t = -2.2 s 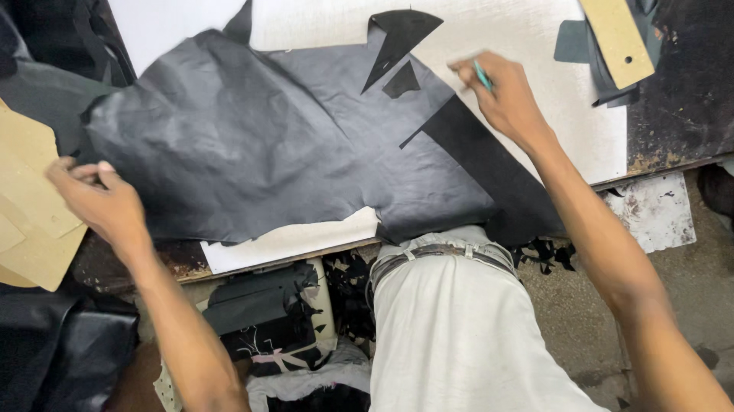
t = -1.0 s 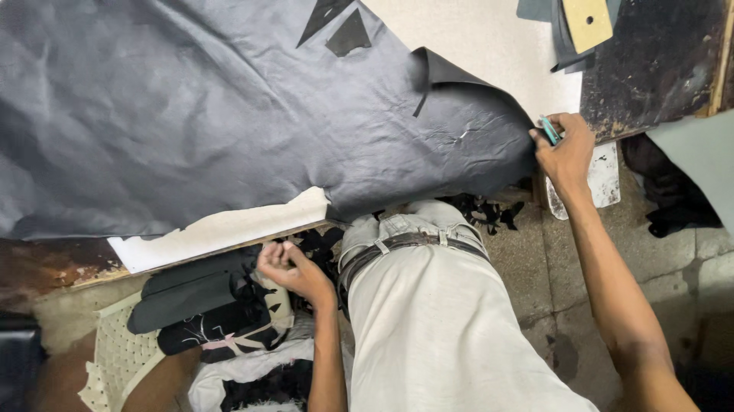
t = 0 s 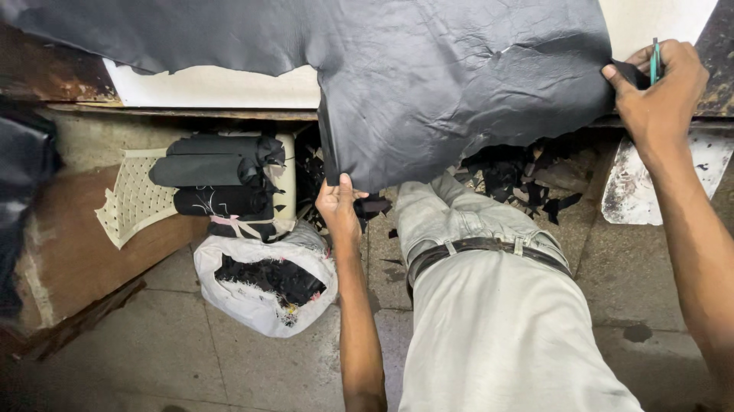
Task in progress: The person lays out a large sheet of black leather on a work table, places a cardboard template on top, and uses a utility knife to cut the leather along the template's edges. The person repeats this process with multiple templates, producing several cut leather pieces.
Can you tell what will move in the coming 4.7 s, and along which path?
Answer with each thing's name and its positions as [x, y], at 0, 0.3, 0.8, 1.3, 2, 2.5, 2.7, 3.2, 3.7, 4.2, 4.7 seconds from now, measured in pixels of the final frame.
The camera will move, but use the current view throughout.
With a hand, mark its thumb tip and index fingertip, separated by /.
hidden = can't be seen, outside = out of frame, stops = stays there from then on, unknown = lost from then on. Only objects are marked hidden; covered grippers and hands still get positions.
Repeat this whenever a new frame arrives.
large black leather sheet: [321, 40] [317, 33] [330, 32] [300, 15] outside [440, 34] [484, 57] [337, 13] [363, 9] [390, 82] outside
teal utility knife: [655, 63] [655, 64] [641, 56] [631, 77] [613, 78] [574, 64] [628, 39] outside outside [531, 18] outside
left hand: [345, 175]/[350, 170] [336, 181]/[335, 171] [443, 385]/outside [497, 376]/outside outside unknown
right hand: [612, 78]/[636, 82] [612, 77]/[637, 81] [603, 77]/[630, 67] [588, 83]/[611, 90] [569, 65]/[596, 61] [541, 73]/[573, 56] [586, 59]/[618, 38] outside outside [482, 32]/[521, 28] outside

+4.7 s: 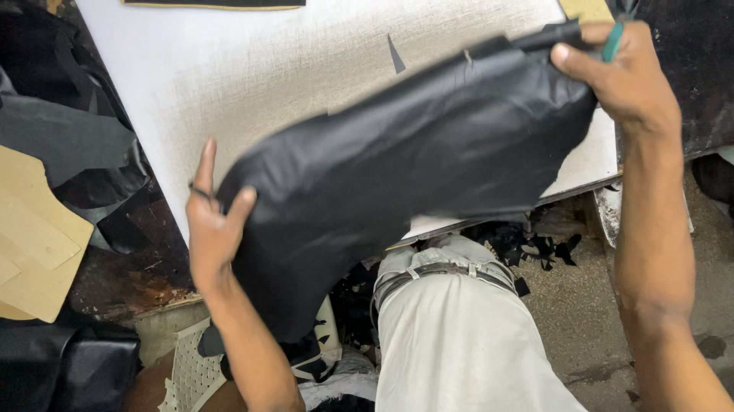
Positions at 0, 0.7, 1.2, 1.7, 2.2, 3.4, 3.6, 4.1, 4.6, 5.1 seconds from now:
large black leather sheet: [384, 172] [391, 144] [399, 140] stops
teal utility knife: [612, 41] [551, 139] [546, 161] [540, 203] [484, 166] [490, 158] [484, 155] [381, 150] [377, 136] [479, 234]
yellow cardboard template marked 832/L: [218, 8] hidden hidden hidden hidden hidden [194, 16] [203, 14] outside [385, 158]
cut black leather panel: [218, 2] hidden hidden hidden hidden hidden [178, 9] outside [207, 2] [207, 30]
left hand: [257, 198]/[216, 159] [265, 223]/[264, 230] [286, 223]/[267, 215] [484, 155]/[465, 123] [439, 172]/[430, 138] unknown
right hand: [558, 75]/[561, 85] [523, 133]/[535, 141] [518, 157]/[528, 168] [515, 188]/[510, 184] [472, 162]/[478, 131] [482, 159]/[496, 125] [475, 152]/[488, 115] [369, 162]/[373, 115] [367, 159]/[370, 99] [486, 195]/[458, 200]

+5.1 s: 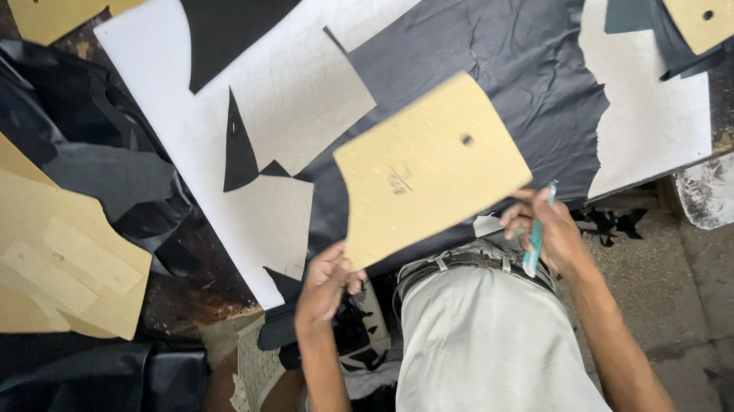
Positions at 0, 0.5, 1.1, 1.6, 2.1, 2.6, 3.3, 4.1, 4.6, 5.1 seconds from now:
teal utility knife: [537, 235] [518, 176] [511, 170] [510, 179] [514, 187] [504, 180] [508, 172] [465, 273] [459, 280] [570, 191]
yellow cardboard template marked 832/L: [427, 169] [432, 154] [429, 151] [425, 157] [422, 159] [423, 161] [422, 159] [379, 183] [376, 188] [412, 161]
left hand: [352, 257]/[360, 233] [348, 218]/[349, 206] [373, 230]/[355, 214] [367, 229]/[353, 217] [354, 229]/[344, 223] [353, 227]/[345, 225] [360, 226]/[344, 217] [374, 207]/[360, 219] [365, 203]/[355, 214] [385, 206]/[370, 178]
right hand: [544, 191]/[509, 196] [487, 172]/[493, 165] [483, 175]/[502, 180] [480, 189]/[497, 163] [487, 194]/[496, 183] [482, 194]/[491, 156] [488, 190]/[498, 154] [438, 262]/[437, 257] [438, 258]/[436, 250] [540, 152]/[529, 147]

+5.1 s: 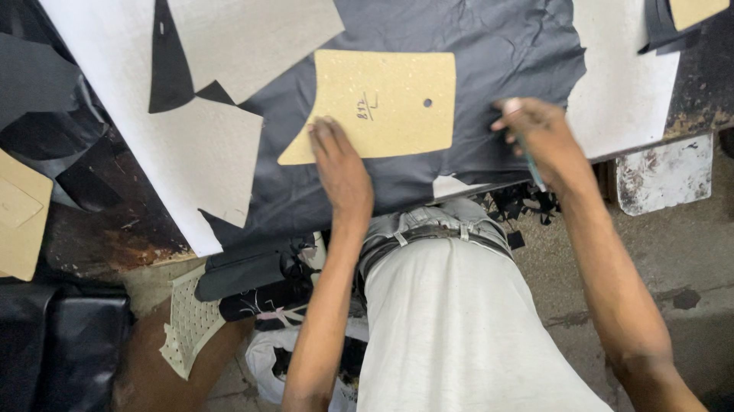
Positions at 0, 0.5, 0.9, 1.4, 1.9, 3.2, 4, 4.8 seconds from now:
teal utility knife: [529, 158] [344, 45] [399, 60] [487, 71] [454, 126] [557, 155] [310, 150] outside
left hand: [342, 153]/[328, 118] [427, 154]/[398, 107] [434, 155]/[405, 108] [429, 158]/[396, 105] [420, 163]/[382, 112] [374, 178]/[359, 142] [403, 168]/[388, 146] [413, 167]/[390, 134]
right hand: [507, 113]/[497, 108] [359, 57]/[343, 36] [409, 90]/[397, 66] [494, 82]/[480, 57] [452, 142]/[452, 134] [548, 151]/[544, 152] [337, 150]/[299, 142] [399, 50]/[373, 67]

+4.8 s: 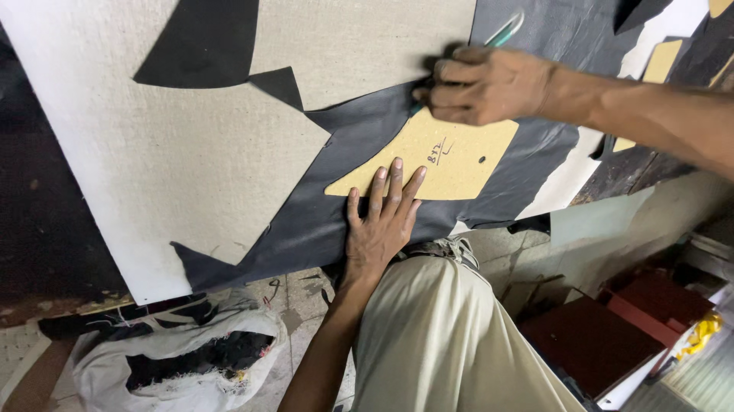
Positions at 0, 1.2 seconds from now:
teal utility knife: [487, 46] [319, 183]
left hand: [418, 201]/[423, 173] [388, 149]/[405, 125]
right hand: [456, 92]/[426, 97] [327, 200]/[323, 177]

